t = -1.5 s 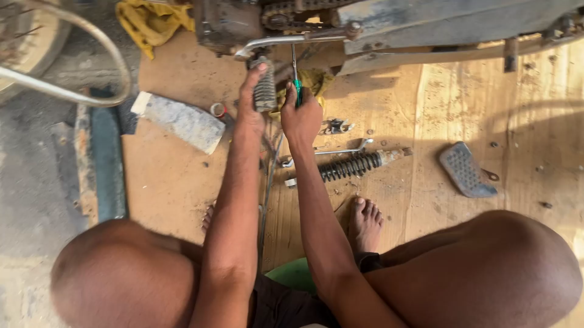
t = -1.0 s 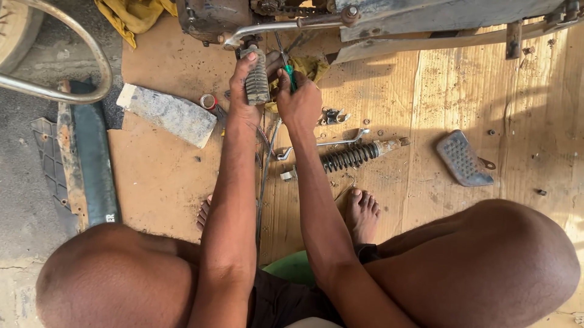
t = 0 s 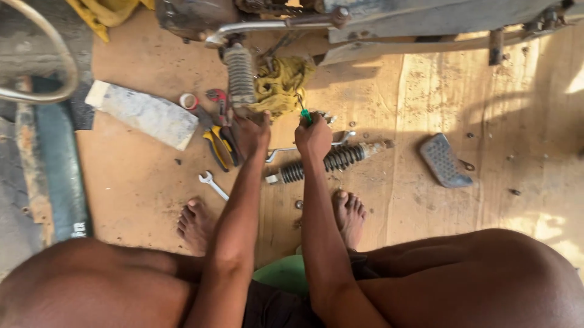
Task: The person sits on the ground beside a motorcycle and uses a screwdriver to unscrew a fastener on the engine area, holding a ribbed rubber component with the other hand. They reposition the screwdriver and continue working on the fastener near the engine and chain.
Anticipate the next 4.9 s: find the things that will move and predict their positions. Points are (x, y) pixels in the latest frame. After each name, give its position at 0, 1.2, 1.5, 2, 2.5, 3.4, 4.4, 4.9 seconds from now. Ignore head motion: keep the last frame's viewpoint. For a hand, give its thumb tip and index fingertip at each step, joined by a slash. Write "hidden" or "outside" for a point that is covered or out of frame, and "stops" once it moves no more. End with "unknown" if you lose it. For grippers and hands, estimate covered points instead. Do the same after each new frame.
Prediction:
green-handled screwdriver: (305, 112) (342, 119) (337, 116) (341, 94) (332, 81) (307, 74) (353, 113) (340, 121)
yellow rag: (279, 87) (291, 94) (291, 110) (328, 125) (343, 116) (400, 150) (311, 119) (289, 137)
left hand: (267, 111)/(233, 111) (315, 112)/(306, 115) (311, 131)/(305, 142) (332, 139)/(318, 142) (331, 139)/(315, 139) (331, 152)/(347, 131) (288, 127)/(290, 128) (297, 163)/(276, 174)
right hand: (303, 115)/(309, 115) (340, 126)/(336, 122) (340, 127)/(333, 119) (340, 103)/(337, 97) (332, 93)/(328, 85) (309, 95)/(299, 90) (354, 124)/(340, 126) (333, 136)/(333, 133)

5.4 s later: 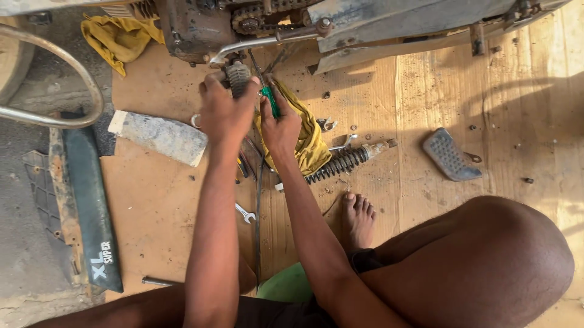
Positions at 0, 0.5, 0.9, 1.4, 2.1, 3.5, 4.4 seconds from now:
green-handled screwdriver: (266, 90) (274, 82) (271, 83) (268, 78) (273, 77) (268, 77) (259, 74)
left hand: (254, 81)/(220, 79) (259, 85)/(251, 84) (259, 84)/(253, 81) (258, 83)/(252, 81) (256, 82)/(249, 84) (255, 84)/(250, 88) (254, 83)/(250, 89)
right hand: (265, 99)/(275, 84) (274, 92)/(282, 78) (270, 91)/(277, 78) (271, 86)/(271, 78) (275, 86)/(275, 77) (269, 87)/(270, 78) (261, 85)/(262, 76)

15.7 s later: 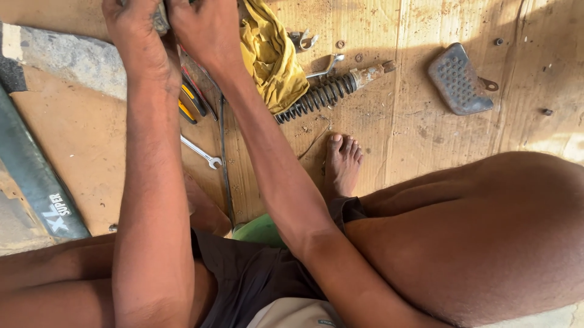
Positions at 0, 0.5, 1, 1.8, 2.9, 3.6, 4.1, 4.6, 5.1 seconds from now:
right hand: outside outside/(182, 16) outside/(208, 1) outside outside outside outside outside/(196, 1) (177, 1)/(186, 1)

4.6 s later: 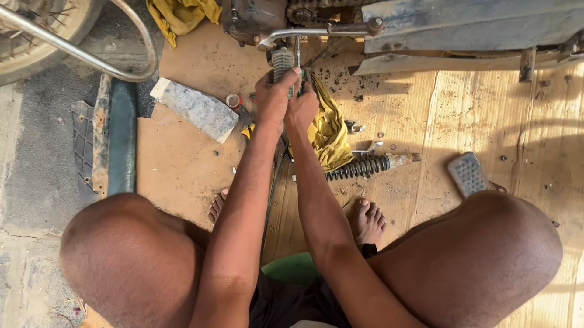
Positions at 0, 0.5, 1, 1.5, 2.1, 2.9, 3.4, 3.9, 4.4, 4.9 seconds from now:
green-handled screwdriver: (300, 70) (301, 61) (307, 75) (301, 72) (303, 63) (308, 87) (310, 86) (337, 91) (317, 106) (316, 100)
right hand: (296, 77)/(298, 87) (289, 84)/(292, 86) (307, 85)/(297, 96) (292, 90)/(297, 88) (289, 90)/(297, 87) (300, 101)/(286, 109) (311, 92)/(300, 94) (332, 99)/(339, 100) (314, 111)/(316, 113) (313, 115)/(321, 105)

